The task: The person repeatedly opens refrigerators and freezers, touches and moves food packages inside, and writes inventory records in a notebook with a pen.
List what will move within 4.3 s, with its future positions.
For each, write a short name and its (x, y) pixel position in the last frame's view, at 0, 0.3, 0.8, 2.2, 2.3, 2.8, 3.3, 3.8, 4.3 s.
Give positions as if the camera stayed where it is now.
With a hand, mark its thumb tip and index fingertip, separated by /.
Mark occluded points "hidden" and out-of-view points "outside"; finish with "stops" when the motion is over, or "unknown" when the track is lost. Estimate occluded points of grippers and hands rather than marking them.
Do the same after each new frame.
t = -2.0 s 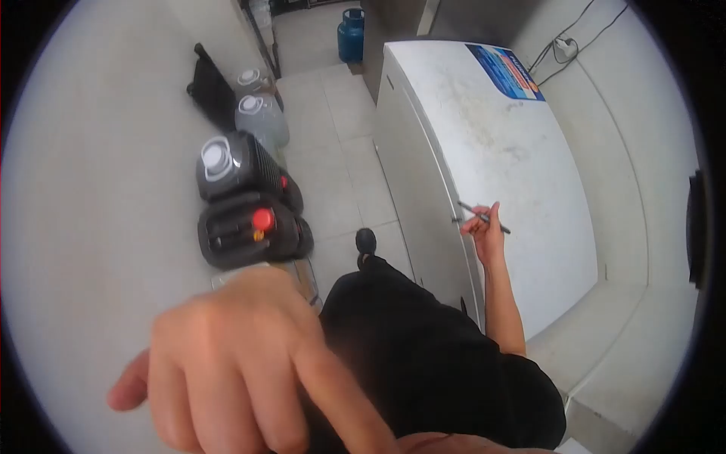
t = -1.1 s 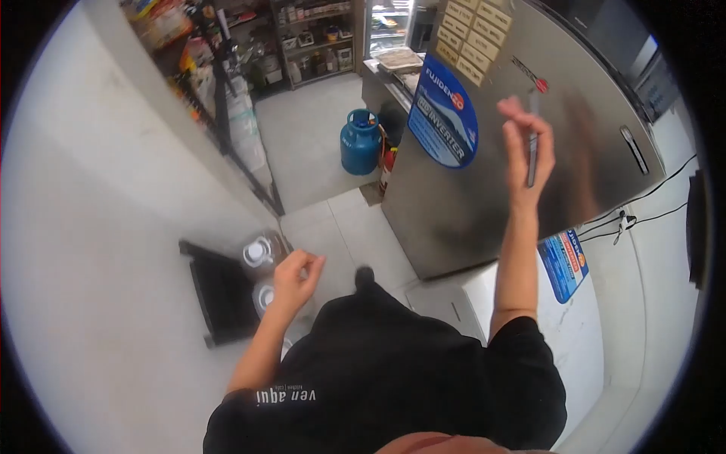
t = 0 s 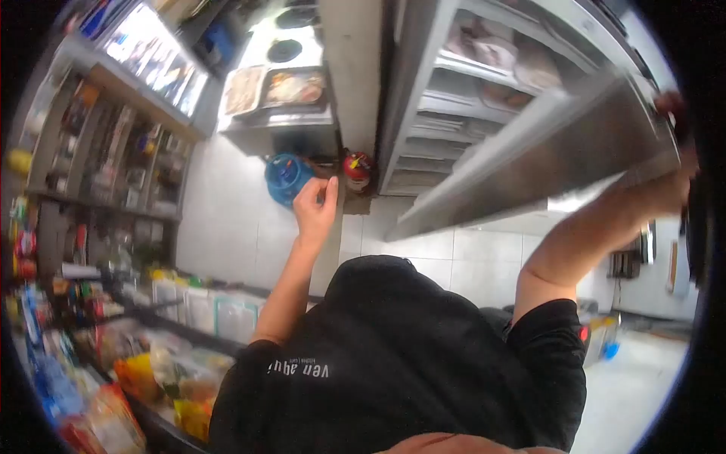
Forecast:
black pen: (663, 184) (657, 313) (616, 411) (510, 190) stops
steel upright freezer door: (539, 159) (582, 234) (580, 263) (597, 232) stops
white plastic tray: (499, 104) (499, 104) (499, 104) (500, 143) (502, 141) (501, 148) (508, 152) (513, 152) (509, 146)
round bag of pale food: (493, 94) (493, 94) (493, 94) (507, 127) (508, 128) (507, 130) (517, 130) stops
bag of yellow-orange food: hidden (518, 102) (518, 102) (537, 159) stops
left hand: (333, 181)/(329, 191) (397, 180)/(389, 167) (479, 141)/(479, 137) (501, 163)/(499, 161) (500, 165)/(499, 162) (482, 131)/(480, 119) (502, 105)/(498, 95) (505, 135)/(494, 119) (512, 143)/(503, 123)

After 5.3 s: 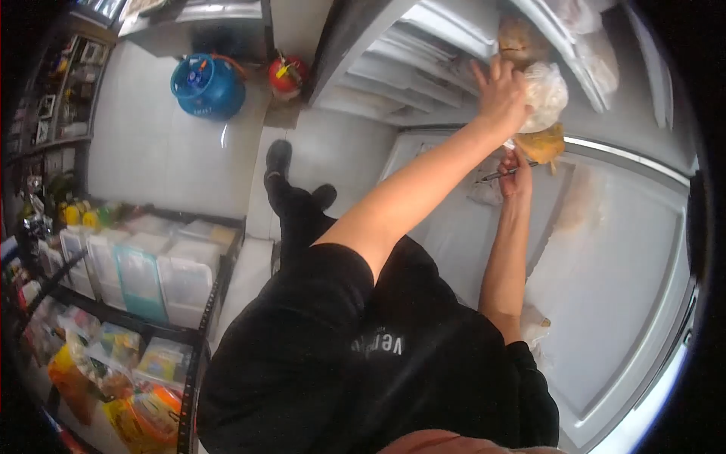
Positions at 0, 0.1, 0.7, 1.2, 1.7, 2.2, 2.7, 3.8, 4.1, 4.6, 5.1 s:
black pen: (500, 174) (502, 174) (508, 173) (532, 162) (565, 119) (484, 211) hidden (409, 189) (413, 184) (409, 179) hidden
white plastic tray: (520, 119) (520, 119) (517, 108) (525, 100) (528, 83) (529, 70) (527, 60) stops
round bag of pale food: (540, 96) (538, 96) (537, 96) (536, 86) (536, 68) (528, 52) (522, 43) stops
bag of yellow-orange food: (541, 145) (541, 144) (551, 144) (549, 129) (555, 100) (551, 79) (544, 65) stops
left hand: (530, 110)/(516, 77) (529, 108)/(513, 74) (500, 137)/(481, 111) (500, 117)/(498, 123) (506, 84)/(499, 88) (506, 62)/(505, 65) (432, 101)/(430, 102) outside outside unknown
right hand: (515, 148)/(511, 145) (517, 147)/(512, 144) (529, 150)/(522, 149) (553, 139)/(549, 139) (561, 109)/(561, 109) (480, 210)/(485, 195) (411, 297)/(413, 295) (398, 181)/(405, 195) (401, 178)/(408, 193) (400, 174)/(406, 187) (407, 217)/(415, 227)

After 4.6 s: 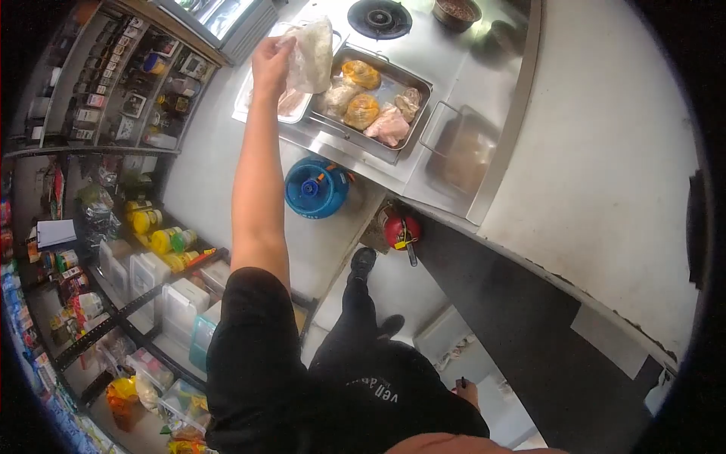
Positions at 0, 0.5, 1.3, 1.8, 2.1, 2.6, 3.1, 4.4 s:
black pen: (462, 384) hidden hidden hidden outside outside outside outside
steel upright freezer door: (482, 380) (482, 380) (482, 380) (482, 380) (482, 380) (535, 434) (527, 448) (468, 453)
flat clear bag of whitish food: (311, 57) (341, 89) (354, 98) stops
left hand: (293, 38)/(290, 37) (329, 67)/(325, 65) (356, 119)/(355, 99) (366, 281)/(361, 259) (402, 358)/(414, 345) (414, 382)/(429, 369) (395, 314)/(376, 291) (510, 394)/(526, 385)
right hand: (458, 380)/(458, 386) (449, 401)/(451, 405) (434, 411)/(433, 415) (423, 432)/(420, 432) (418, 452)/(416, 450) outside outside outside

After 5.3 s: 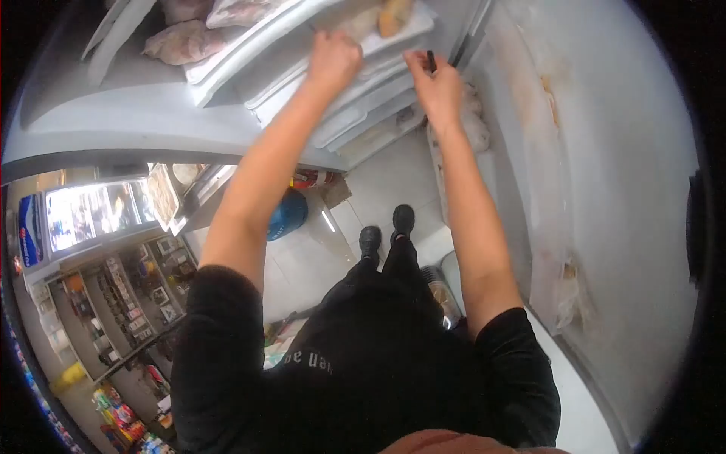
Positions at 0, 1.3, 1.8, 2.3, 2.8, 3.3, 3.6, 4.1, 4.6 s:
black pen: (431, 61) hidden hidden (506, 310) (549, 264) (643, 170) (677, 161) (676, 182) hidden
steel upright freezer door: (579, 193) (580, 146) (598, 154) (533, 99) (331, 7) (331, 7) (331, 7) hidden hidden
white plastic tray: (374, 28) (360, 20) (360, 20) hidden hidden hidden hidden hidden hidden
left hand: (353, 58)/(350, 55) (355, 121)/(353, 98) (316, 243)/(308, 219) (353, 245)/(357, 217) (357, 231)/(351, 210) (589, 133)/(583, 132) (631, 100)/(627, 102) unknown
right hand: (407, 56)/(418, 59) (438, 239)/(447, 234) (572, 284)/(567, 280) (494, 307)/(490, 302) (544, 258)/(535, 265) (643, 165)/(638, 173) (680, 152)/(671, 152) (680, 180)/(673, 179) unknown

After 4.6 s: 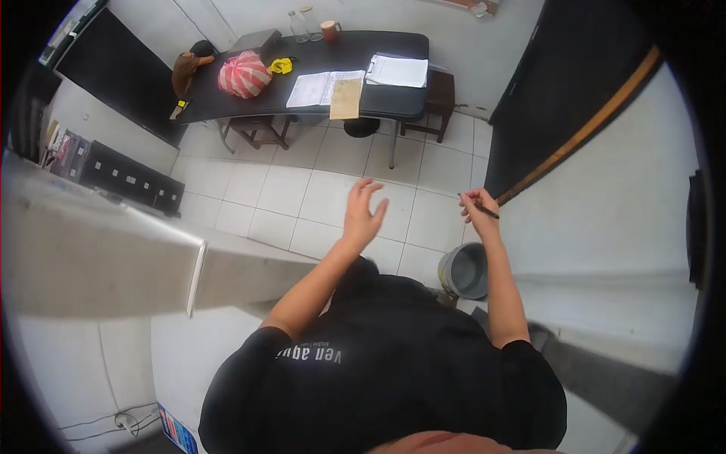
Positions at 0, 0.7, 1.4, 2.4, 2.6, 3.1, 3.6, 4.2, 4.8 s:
black pen: (480, 207) (410, 97) (368, 76) stops
left hand: (388, 206)/(381, 187) (348, 89)/(348, 81) stops
right hand: (463, 195)/(467, 200) (395, 94)/(401, 98) (360, 72)/(362, 77) stops

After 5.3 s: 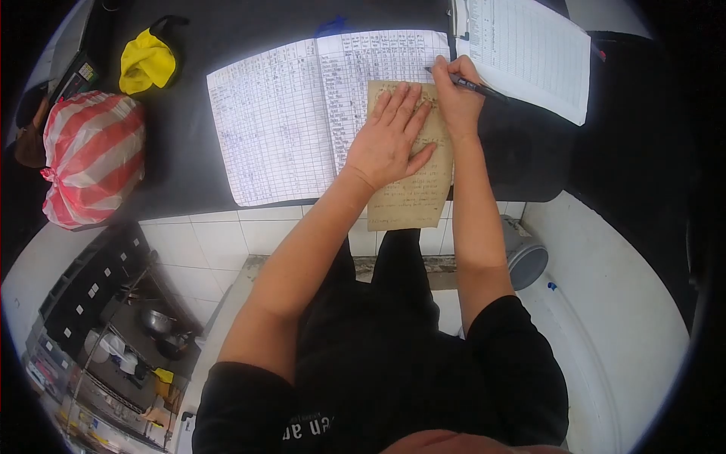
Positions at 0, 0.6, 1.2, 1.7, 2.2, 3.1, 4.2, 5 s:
black pen: (464, 83) (465, 83) (466, 82) (513, 110) (506, 113) (505, 118) (523, 111) (501, 37)
right hand: (435, 60)/(446, 78) (431, 60)/(445, 76) (432, 61)/(446, 75) (486, 77)/(493, 100) (483, 85)/(487, 105) (479, 86)/(484, 102) (492, 80)/(502, 93) (492, 26)/(502, 22)

